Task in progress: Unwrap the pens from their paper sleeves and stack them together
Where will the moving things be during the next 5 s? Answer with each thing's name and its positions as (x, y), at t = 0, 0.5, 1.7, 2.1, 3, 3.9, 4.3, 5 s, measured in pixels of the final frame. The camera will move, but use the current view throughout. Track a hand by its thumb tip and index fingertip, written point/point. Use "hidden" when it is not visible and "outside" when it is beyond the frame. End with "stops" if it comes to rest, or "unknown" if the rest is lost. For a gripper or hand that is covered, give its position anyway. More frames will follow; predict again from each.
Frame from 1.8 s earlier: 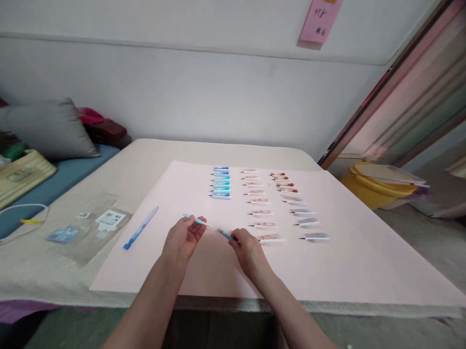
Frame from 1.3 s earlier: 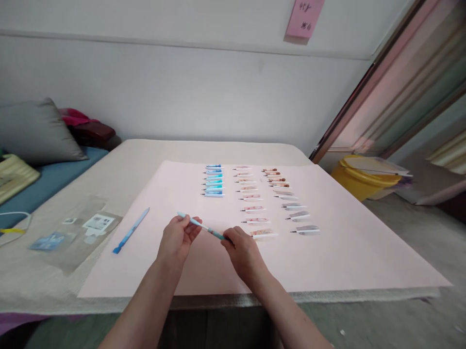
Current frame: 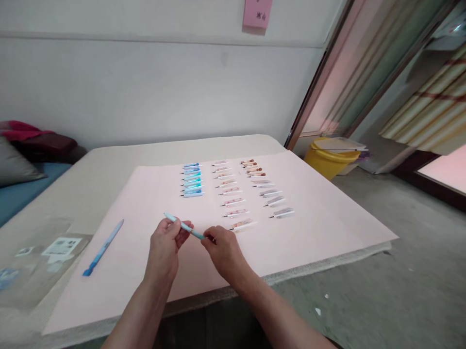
left hand: (182, 219)/(181, 222) (185, 219)/(183, 221) (187, 221)/(182, 220) (185, 219)/(183, 220) (186, 221)/(181, 217) (185, 219)/(177, 215) (185, 220)/(177, 213) (184, 220)/(173, 211)
right hand: (204, 240)/(204, 241) (203, 240)/(204, 241) (203, 239)/(203, 247) (203, 238)/(204, 246) (202, 240)/(203, 248) (202, 238)/(202, 249) (203, 239)/(201, 253) (198, 239)/(196, 252)

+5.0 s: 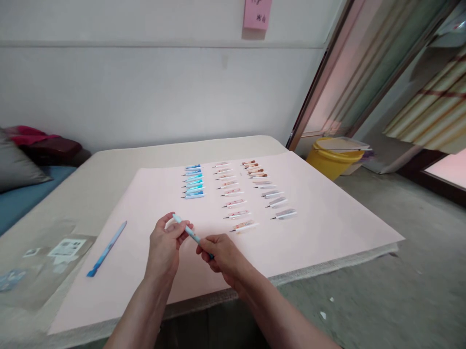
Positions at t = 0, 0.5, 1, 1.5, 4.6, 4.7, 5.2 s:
left hand: (186, 221)/(175, 213) (192, 223)/(191, 224) (191, 222)/(190, 223) (186, 220)/(185, 218) unknown
right hand: (200, 240)/(198, 253) (203, 236)/(200, 248) (207, 229)/(201, 248) (206, 253)/(197, 245) (195, 273)/(197, 269) (194, 273)/(198, 269) (185, 287)/(187, 280)

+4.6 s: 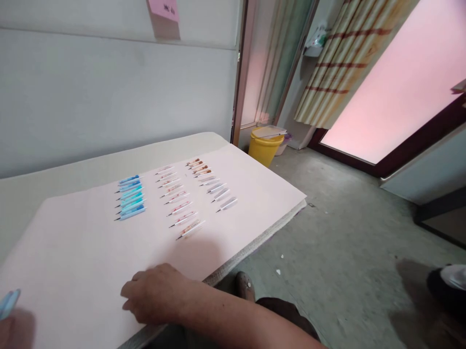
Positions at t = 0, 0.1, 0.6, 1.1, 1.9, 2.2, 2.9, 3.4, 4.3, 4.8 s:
blue pen top half: (132, 209) (132, 209) (132, 209) (132, 209) (139, 207) (139, 207) (147, 225) (150, 247) (112, 262) (112, 262)
white pen refill: (130, 215) (130, 215) (130, 215) (130, 215) hidden hidden (145, 228) (134, 243) stops
right hand: (126, 310)/(132, 303) (124, 310)/(132, 303) (111, 335)/(117, 324) (121, 347)/(126, 334) (148, 317)/(150, 323) (154, 321)/(154, 328) (140, 348)/(142, 346) (140, 334)/(145, 332) (152, 304)/(148, 305) (154, 304)/(151, 305)

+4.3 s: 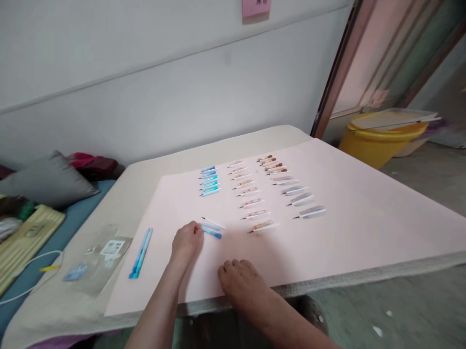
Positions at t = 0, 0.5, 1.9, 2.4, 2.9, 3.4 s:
white pen refill: (213, 223) (213, 223) hidden (221, 226) (224, 235) hidden
translucent pale blue pen barrel: (211, 228) (211, 228) hidden hidden hidden (226, 216)
right hand: (227, 280)/(224, 279) (229, 281)/(226, 281) (227, 283)/(225, 281) (230, 278)/(227, 275) (239, 258)/(236, 258) (242, 258)/(239, 259)

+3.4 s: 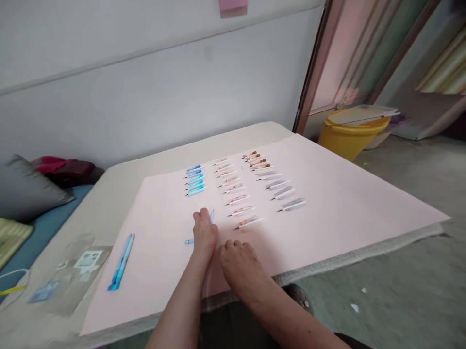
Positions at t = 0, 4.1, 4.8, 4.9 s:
white pen refill: hidden (229, 226) (198, 259) (200, 259)
translucent pale blue pen barrel: (212, 215) (200, 222) stops
right hand: (227, 257)/(224, 257) (236, 242)/(237, 249) (205, 276)/(205, 283) (206, 274)/(207, 281)

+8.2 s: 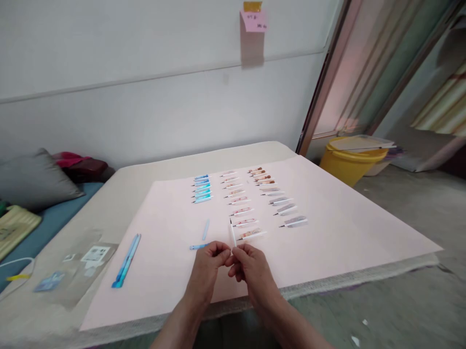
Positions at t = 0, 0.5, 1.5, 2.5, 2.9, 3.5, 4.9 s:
white pen refill: (233, 236) (236, 230) (236, 230) (236, 230) (238, 228) (240, 224) (218, 242)
translucent pale blue pen barrel: (206, 230) (206, 230) (196, 218) (197, 218) (209, 225) (223, 241) (197, 236)
left hand: (232, 251)/(232, 255) (199, 228)/(198, 229) (195, 217)/(195, 214) (195, 218)/(196, 214) (206, 224)/(205, 221) (238, 240)/(236, 241) (207, 228)/(208, 229)
right hand: (232, 249)/(232, 255) (236, 246)/(236, 252) (236, 246)/(237, 253) (236, 247)/(238, 254) (239, 242)/(240, 250) (239, 237)/(241, 244) (231, 253)/(229, 263)

